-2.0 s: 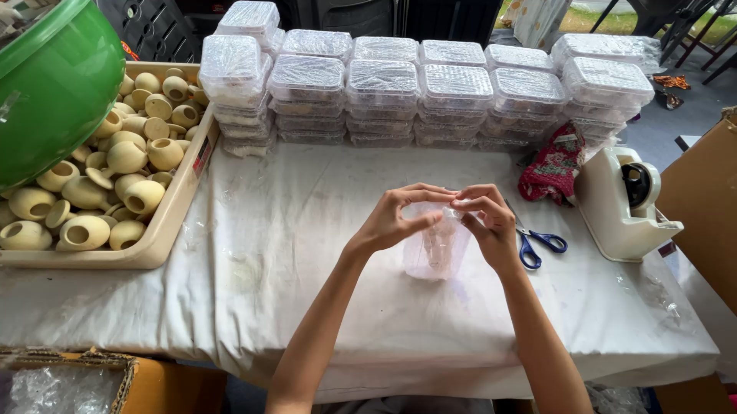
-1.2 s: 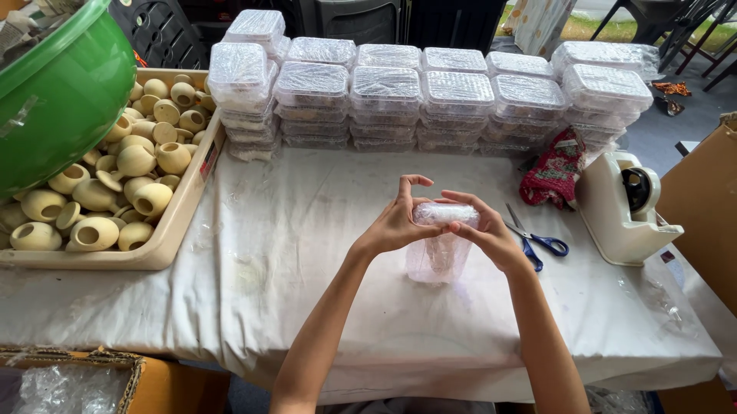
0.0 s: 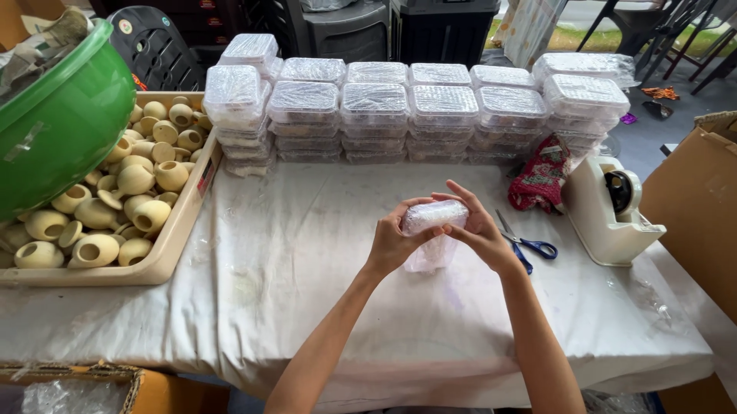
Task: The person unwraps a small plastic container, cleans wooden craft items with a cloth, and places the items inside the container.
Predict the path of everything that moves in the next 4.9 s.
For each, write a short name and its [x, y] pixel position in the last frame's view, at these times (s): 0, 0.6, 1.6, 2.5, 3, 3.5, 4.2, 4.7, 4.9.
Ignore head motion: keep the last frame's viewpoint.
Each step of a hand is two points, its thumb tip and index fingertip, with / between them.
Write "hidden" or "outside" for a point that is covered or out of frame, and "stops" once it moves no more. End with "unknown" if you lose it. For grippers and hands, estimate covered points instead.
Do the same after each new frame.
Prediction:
strip of clear tape: hidden hidden [640, 210] [642, 242] [642, 258] [489, 251] [442, 237] stops
right hand: [445, 228]/[448, 181] [602, 207]/[630, 198] [650, 217]/[650, 221] [647, 238]/[638, 242] [653, 258]/[646, 261] [497, 251]/[496, 241] [450, 236]/[447, 230] [448, 233]/[447, 229] [446, 233]/[452, 234]

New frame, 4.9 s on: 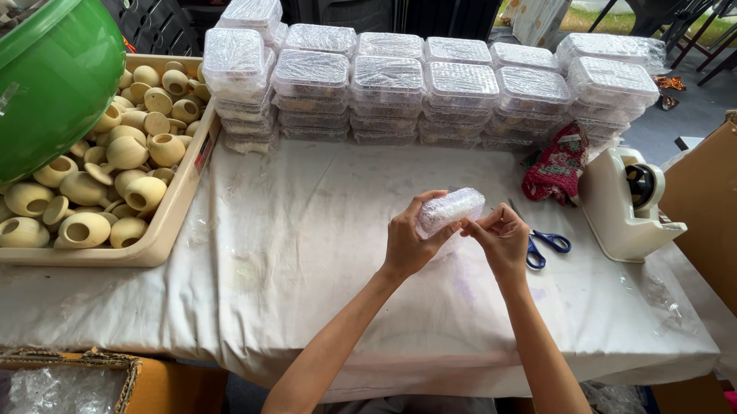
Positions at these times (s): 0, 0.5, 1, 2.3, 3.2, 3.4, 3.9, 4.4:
clear plastic container wrapped in film: [449, 216] [449, 214] [438, 216] [428, 193] [465, 199] [456, 203] [441, 203] [431, 192]
left hand: [461, 227]/[443, 193] [462, 224]/[443, 191] [442, 206]/[428, 182] [453, 233]/[478, 215] [430, 202]/[422, 179] [420, 195]/[417, 184] [401, 188]/[405, 188] [397, 187]/[400, 191]
right hand: [466, 222]/[472, 223] [461, 225]/[478, 231] [471, 223]/[468, 201] [473, 219]/[461, 217] [500, 219]/[514, 186] [494, 214]/[512, 187] [488, 208]/[487, 194] [445, 229]/[464, 201]

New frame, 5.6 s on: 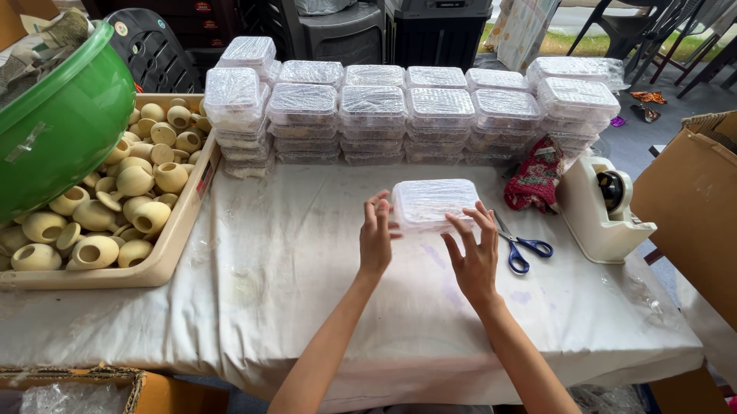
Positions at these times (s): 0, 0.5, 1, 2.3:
clear plastic container wrapped in film: [435, 205] [439, 204] [338, 143] [300, 83]
left hand: [386, 205]/[387, 196] [424, 236]/[429, 215] [344, 176]/[330, 161] [301, 100]/[311, 79]
right hand: [443, 235]/[446, 216] [450, 231]/[466, 203] [431, 238]/[465, 202] [406, 260]/[421, 218]

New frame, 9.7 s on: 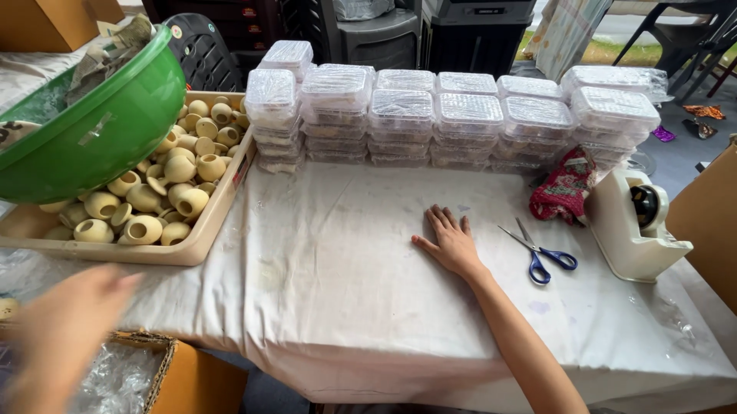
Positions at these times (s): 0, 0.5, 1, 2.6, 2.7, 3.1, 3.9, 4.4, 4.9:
green plastic basin with newspaper: [87, 117] [87, 117] [87, 117] hidden outside outside outside stops
right hand: [415, 239]/[431, 209] [418, 243]/[433, 211] [416, 243]/[431, 213] [415, 247]/[426, 218] [415, 247]/[426, 219] [416, 246]/[426, 218] [418, 248]/[428, 221] [419, 257]/[427, 227] [420, 257]/[426, 225]

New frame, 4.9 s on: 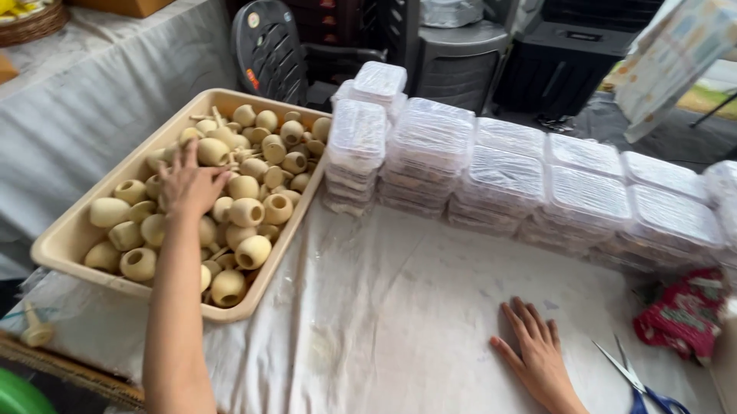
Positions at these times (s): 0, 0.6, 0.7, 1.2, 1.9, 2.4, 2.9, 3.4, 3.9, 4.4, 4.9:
left hand: [231, 174]/[222, 168] [238, 162]/[224, 174] [235, 158]/[216, 173] [297, 139]/[281, 147] [281, 169]/[276, 146] [242, 129]/[200, 138] [262, 146]/[267, 134] [255, 148]/[256, 144] [261, 148]/[264, 143] [296, 146]/[280, 143] [291, 120]/[275, 107]
right hand: [493, 343]/[507, 307] [491, 327]/[507, 292] stops

